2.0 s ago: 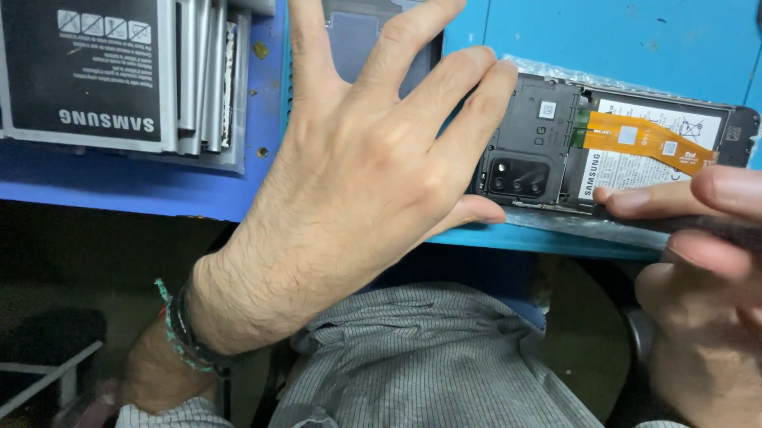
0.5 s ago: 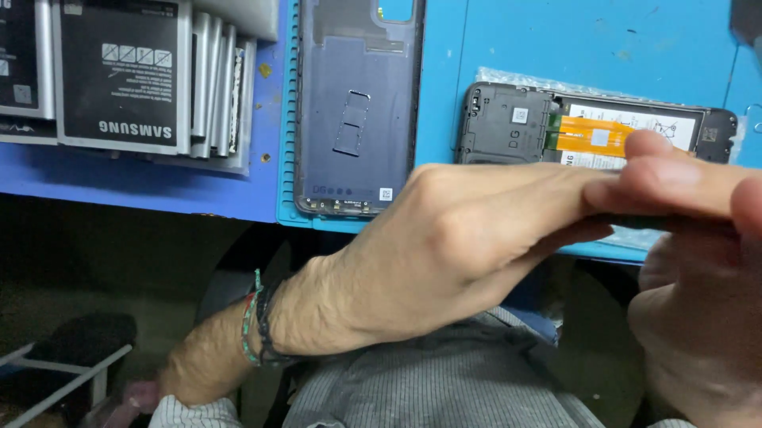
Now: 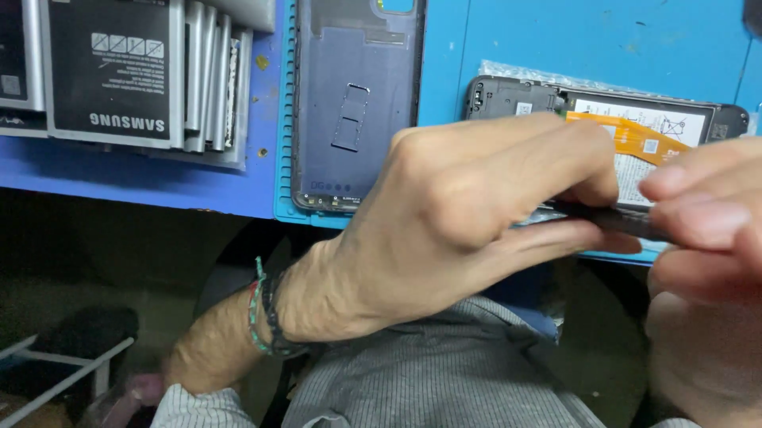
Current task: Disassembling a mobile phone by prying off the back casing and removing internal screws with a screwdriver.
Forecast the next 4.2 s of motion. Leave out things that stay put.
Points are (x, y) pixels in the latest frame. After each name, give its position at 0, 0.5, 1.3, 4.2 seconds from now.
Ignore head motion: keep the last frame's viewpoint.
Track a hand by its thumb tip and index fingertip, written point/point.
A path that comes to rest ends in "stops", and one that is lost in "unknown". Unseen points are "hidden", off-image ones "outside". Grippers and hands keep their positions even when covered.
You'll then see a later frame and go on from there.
slim black precision screwdriver: (637, 224) (655, 212) (626, 222) outside
left hand: (625, 225)/(580, 214) (518, 167)/(469, 176) (528, 188)/(502, 161) (524, 238)/(520, 215)

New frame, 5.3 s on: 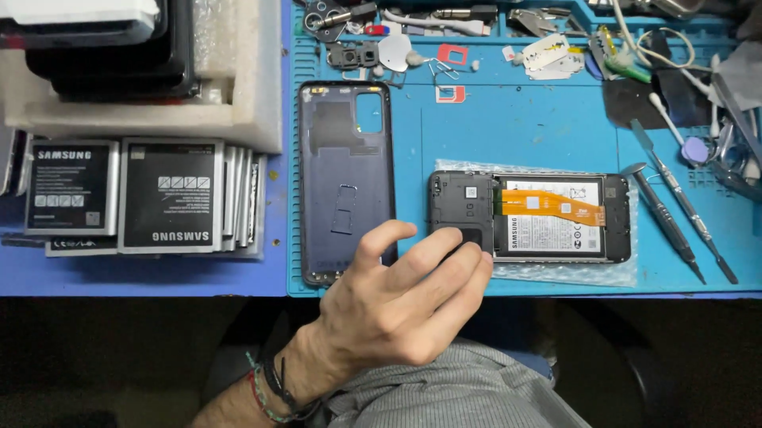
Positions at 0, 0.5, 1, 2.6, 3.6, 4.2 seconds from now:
opened Samsung phone: (529, 216) (529, 216) (529, 216) (542, 220) (564, 259) (552, 220)
brown-handled screwdriver with gold collar: hidden hidden (603, 233) (710, 163) (679, 199) (698, 188)
left hand: (485, 261)/(480, 266) (476, 243)/(473, 249) (467, 252)/(441, 263) (509, 268)/(465, 157) (499, 276)/(496, 198) (544, 300)/(530, 161)

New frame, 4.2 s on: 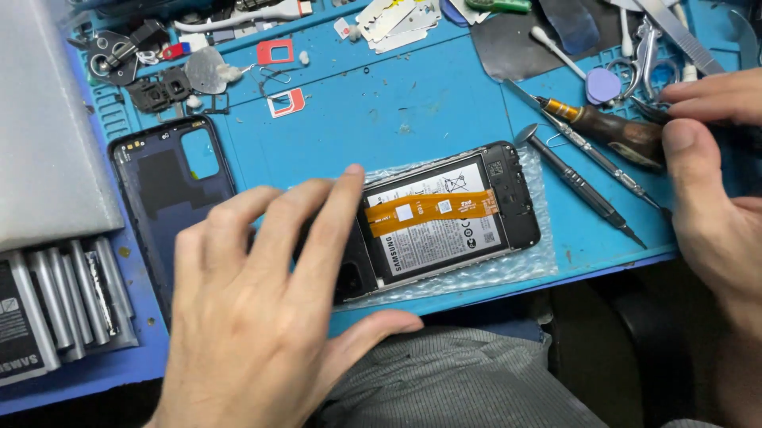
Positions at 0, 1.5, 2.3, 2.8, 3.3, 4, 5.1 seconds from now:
opened Samsung phone: (419, 221) (417, 232) (431, 232) (421, 232) (402, 239) (398, 244) (381, 260)
flat metal pry tool: (588, 147) (669, 188) (658, 228) (625, 195) (661, 190) (655, 184) (643, 187)
left hand: (421, 318)/(350, 172) (438, 242)/(422, 195) (447, 274)/(436, 196) (421, 236)/(430, 191) (384, 212)/(424, 198) (395, 207)/(420, 203) (402, 282)/(333, 225)
right hand: (671, 125)/(676, 106) (714, 215)/(682, 192) (692, 249)/(641, 219) (631, 200)/(623, 201) (661, 187)/(620, 187) (653, 197)/(616, 186) (665, 211)/(628, 178)

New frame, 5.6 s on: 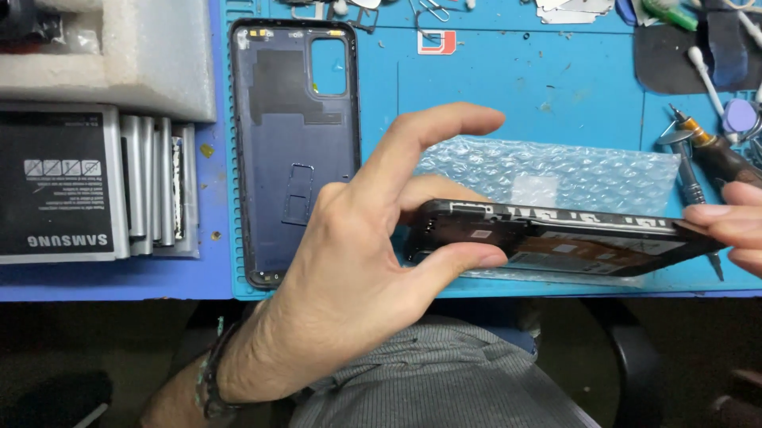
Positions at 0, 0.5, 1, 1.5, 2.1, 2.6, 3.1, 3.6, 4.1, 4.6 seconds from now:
opened Samsung phone: (566, 238) (542, 236) (524, 234) (528, 234) (497, 240) (493, 237) (543, 239) (553, 240) (685, 227) outside
flat metal pry tool: (699, 225) (664, 216) (624, 205) (626, 194) (590, 198) (557, 196) hidden hidden hidden outside
left hand: (506, 255)/(487, 128) (497, 256)/(476, 120) (495, 254)/(461, 87) (499, 258)/(456, 69) (485, 248)/(450, 68) (484, 247)/(451, 72) (503, 261)/(464, 89) (511, 260)/(477, 97) (724, 227)/outside outside

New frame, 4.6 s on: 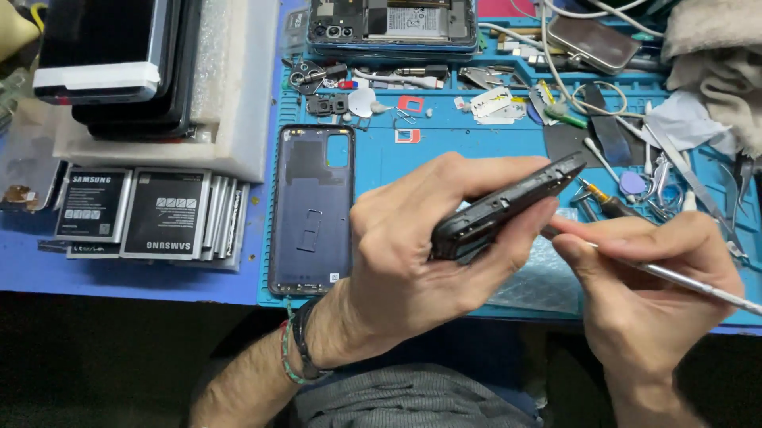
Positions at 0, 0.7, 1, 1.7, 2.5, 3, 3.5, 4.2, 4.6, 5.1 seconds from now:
opened Samsung phone: (506, 208) (515, 204) (513, 195) (518, 195) (483, 205) (500, 198) (606, 215) (516, 245) (518, 251) (518, 256)
flat metal pry tool: (673, 276) (698, 203) (683, 203) (713, 191) (629, 206) (688, 195) (699, 240) (710, 281) (698, 303) (666, 309)
left hand: (548, 202)/(535, 168) (555, 201)/(542, 179) (548, 181)/(529, 180) (548, 188)/(519, 186) (536, 204)/(501, 189) (551, 210)/(509, 193) (526, 248)/(534, 215) (474, 264)/(474, 246) (476, 267)/(474, 247) (472, 265)/(468, 259)
right hand: (561, 234)/(617, 253) (667, 191)/(738, 214) (720, 230)/(709, 220) outside/(729, 206) (691, 213)/(643, 208) (710, 200)/(646, 195) unknown

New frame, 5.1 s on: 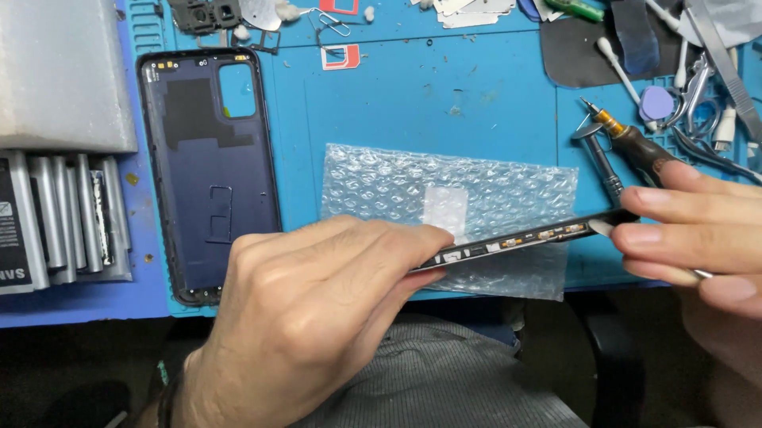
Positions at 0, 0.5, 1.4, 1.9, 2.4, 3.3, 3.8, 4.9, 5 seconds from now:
opened Samsung phone: (506, 244) (497, 242) (450, 242) (433, 246) (432, 238) (412, 244) (358, 250) (420, 241) (419, 242)
flat metal pry tool: (685, 267) (718, 245) (670, 232) (582, 238) (598, 221) (627, 189) (490, 245) (662, 175) (667, 172)
left hand: (441, 259)/(434, 251) (445, 256)/(427, 252) (431, 245)/(401, 253) (422, 244)/(390, 257) (384, 270)/(355, 230) (391, 276)/(353, 240) (380, 269)/(352, 239) (372, 290)/(357, 236) (360, 286)/(357, 231)
right hand: (705, 299)/(699, 282) (729, 231)/(684, 171) (669, 217)/(645, 168) (587, 238)/(535, 205) unknown

